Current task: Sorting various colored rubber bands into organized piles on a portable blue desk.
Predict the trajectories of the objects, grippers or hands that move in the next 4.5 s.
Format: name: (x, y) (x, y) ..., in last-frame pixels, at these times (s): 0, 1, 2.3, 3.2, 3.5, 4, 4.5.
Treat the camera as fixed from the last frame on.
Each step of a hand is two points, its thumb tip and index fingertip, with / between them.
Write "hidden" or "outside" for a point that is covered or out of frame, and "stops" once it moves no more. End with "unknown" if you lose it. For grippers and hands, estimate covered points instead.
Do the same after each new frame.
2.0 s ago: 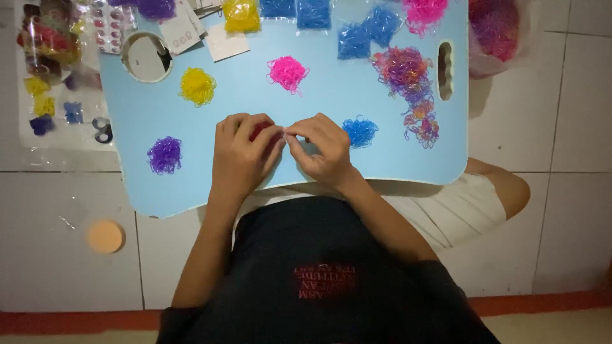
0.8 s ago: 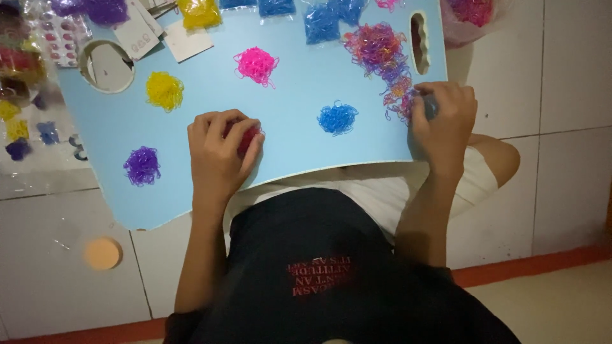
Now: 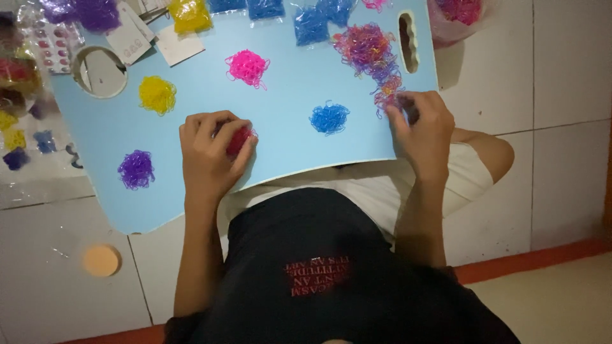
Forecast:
right hand: (390, 103)/(400, 93) (416, 100)/(414, 98) (374, 63)/(386, 49) (393, 77)/(388, 73) (386, 80)/(388, 73) (379, 88)/(382, 85) (392, 83)/(391, 80)

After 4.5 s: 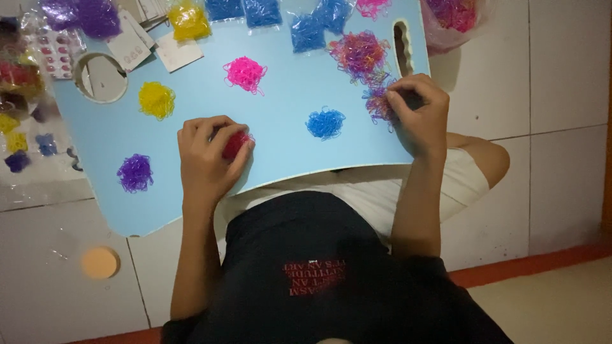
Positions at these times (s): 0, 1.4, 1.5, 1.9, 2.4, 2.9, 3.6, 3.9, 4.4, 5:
left hand: (250, 138)/(243, 128) (251, 139)/(244, 127) (250, 139)/(243, 129) (250, 138)/(244, 129) (251, 139)/(243, 128) (345, 109)/(340, 94) (319, 78)/(318, 72) (338, 88)/(343, 81) (339, 85)/(337, 92) (331, 86)/(335, 87)
right hand: (389, 88)/(388, 86) (386, 91)/(383, 90) (383, 94)/(383, 89) (384, 88)/(382, 86) (388, 83)/(383, 84) (390, 83)/(386, 85) (388, 86)/(388, 88) (386, 86)/(386, 82) (385, 89)/(388, 80) (393, 84)/(400, 75)

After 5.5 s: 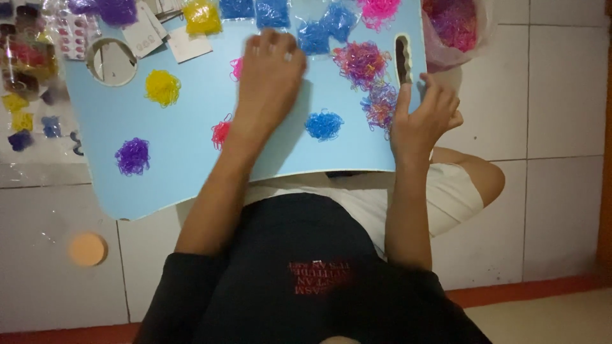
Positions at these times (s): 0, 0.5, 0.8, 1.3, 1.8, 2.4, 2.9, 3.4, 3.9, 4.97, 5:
left hand: (292, 62)/(293, 57) (211, 84)/(211, 75) (69, 154)/(39, 157) (79, 156)/(96, 188) (81, 158)/(106, 182) (71, 144)/(34, 138) (293, 135)/(284, 108) (311, 134)/(308, 108) (309, 137)/(307, 108) (301, 137)/(302, 136) (301, 137)/(302, 136)
right hand: (408, 85)/(420, 77) (398, 88)/(417, 71) (372, 100)/(375, 94) (366, 100)/(367, 98) (362, 98)/(363, 93) (355, 101)/(360, 92) (368, 95)/(365, 100) (363, 97)/(362, 98) (305, 135)/(311, 109) (340, 59)/(344, 47) (339, 58)/(342, 46)

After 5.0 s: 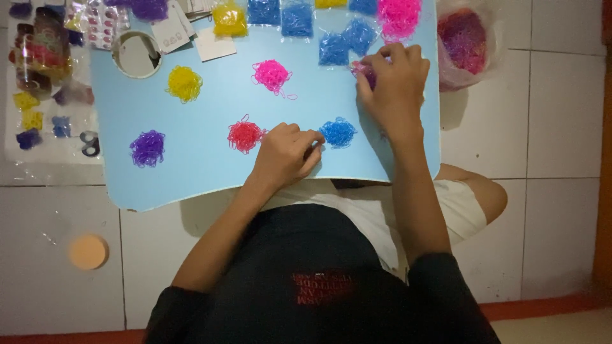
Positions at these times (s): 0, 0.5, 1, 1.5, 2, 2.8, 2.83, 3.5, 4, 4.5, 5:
left hand: (318, 142)/(320, 142) (318, 144)/(318, 143) (318, 143)/(318, 143) (317, 142)/(319, 142) (319, 142)/(319, 140) (294, 128)/(295, 127) (286, 128)/(287, 127) (268, 140)/(252, 110) (195, 142)/(166, 120) (263, 127)/(259, 120) (266, 128)/(261, 120)
right hand: (361, 70)/(364, 59) (357, 62)/(358, 57) (366, 61)/(363, 58) (371, 60)/(365, 57) (366, 63)/(363, 59) (308, 124)/(310, 121) (307, 125)/(310, 120) (311, 121)/(314, 119) (312, 120)/(314, 117) (321, 116)/(323, 113) (284, 167)/(274, 154)

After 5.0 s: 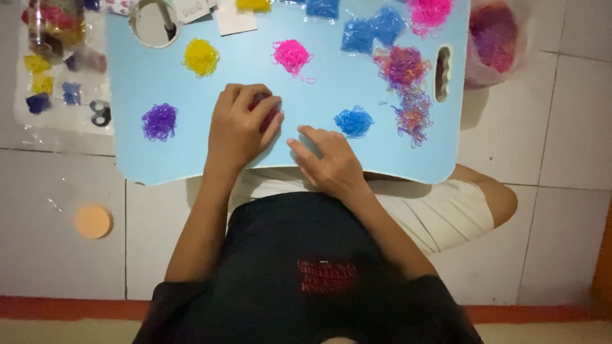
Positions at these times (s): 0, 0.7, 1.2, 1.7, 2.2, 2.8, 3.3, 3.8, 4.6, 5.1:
left hand: (281, 111)/(276, 103) (283, 115)/(277, 102) (283, 115)/(278, 102) (283, 113)/(277, 102) (283, 114)/(277, 102) (292, 127)/(296, 115) (272, 121)/(273, 124) (144, 109)/(148, 112) (199, 99)/(191, 88) (258, 89)/(255, 88)
right hand: (297, 153)/(287, 139) (299, 156)/(289, 140) (297, 156)/(302, 145) (363, 123)/(365, 117) (396, 104)/(395, 107) (293, 124)/(294, 121) (290, 127)/(288, 123) (290, 127)/(286, 121) (293, 128)/(290, 126) (312, 116)/(310, 115)

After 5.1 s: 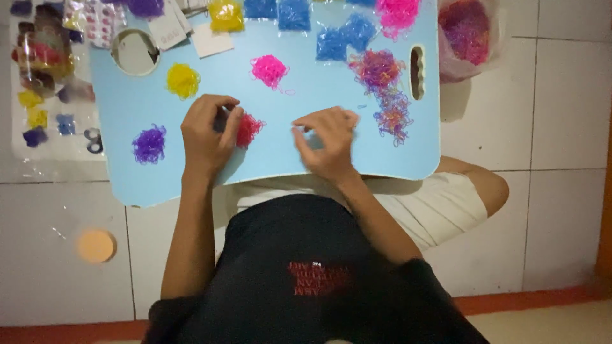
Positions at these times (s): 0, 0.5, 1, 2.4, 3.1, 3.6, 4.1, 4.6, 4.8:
left hand: (239, 106)/(237, 104) (245, 107)/(241, 105) (245, 107)/(242, 104) (196, 88)/(198, 86) (300, 97)/(280, 44) (287, 85)/(276, 45) (256, 78)/(265, 51) (278, 88)/(279, 46) (267, 87)/(260, 41)
right hand: (293, 126)/(291, 126) (372, 95)/(374, 91) (375, 92)/(375, 94) (308, 132)/(312, 125) (358, 118)/(360, 117) (353, 119)/(354, 118) (352, 121)/(354, 119) (356, 120)/(358, 119) (391, 113)/(392, 109)

